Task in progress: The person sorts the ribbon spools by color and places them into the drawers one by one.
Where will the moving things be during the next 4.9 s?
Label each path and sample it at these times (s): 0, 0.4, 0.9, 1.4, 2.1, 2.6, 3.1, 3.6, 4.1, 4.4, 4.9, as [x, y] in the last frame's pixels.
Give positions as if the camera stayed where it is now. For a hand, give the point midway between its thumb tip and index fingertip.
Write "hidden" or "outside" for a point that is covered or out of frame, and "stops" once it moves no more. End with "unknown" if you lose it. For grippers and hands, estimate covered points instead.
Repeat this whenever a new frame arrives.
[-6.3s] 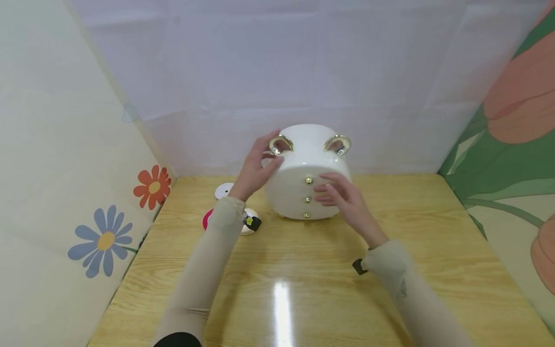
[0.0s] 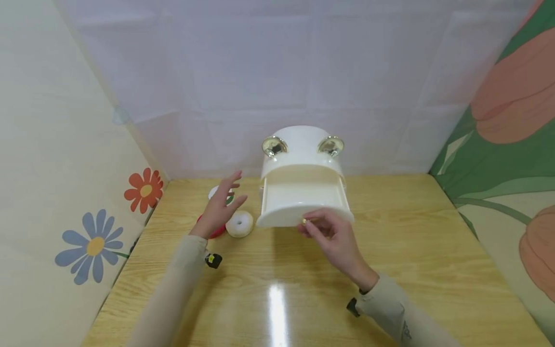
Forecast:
cream ribbon spool: [239, 224] [239, 224] [241, 223] [241, 225] [232, 209] [232, 191] [249, 189] [261, 189] [267, 192] [272, 192] [285, 196]
left hand: [234, 183] [232, 210] [232, 223] [232, 226] [225, 210] [223, 193] [242, 191] [254, 191] [257, 192] [259, 192] [265, 189]

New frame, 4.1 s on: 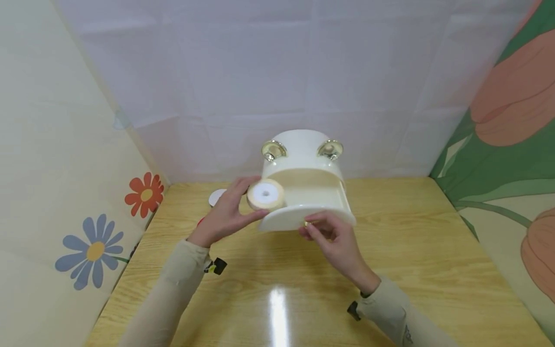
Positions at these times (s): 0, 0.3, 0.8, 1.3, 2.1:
cream ribbon spool: [266, 196] [272, 196] [285, 199] stops
left hand: [256, 196] [259, 195] [265, 193] [259, 180] [259, 153]

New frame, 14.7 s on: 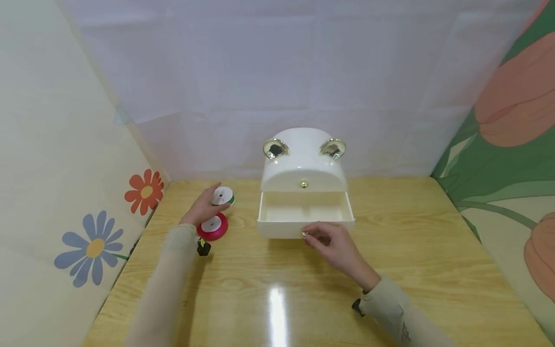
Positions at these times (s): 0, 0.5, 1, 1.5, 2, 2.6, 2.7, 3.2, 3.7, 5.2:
green ribbon spool: [223, 198] [229, 200] [234, 201] [239, 204] [244, 201] [245, 194] [245, 190] [244, 185] [260, 198] [281, 212]
left hand: [215, 194] [220, 199] [226, 203] [231, 205] [235, 201] [238, 192] [238, 190] [240, 184] [256, 199] [276, 211]

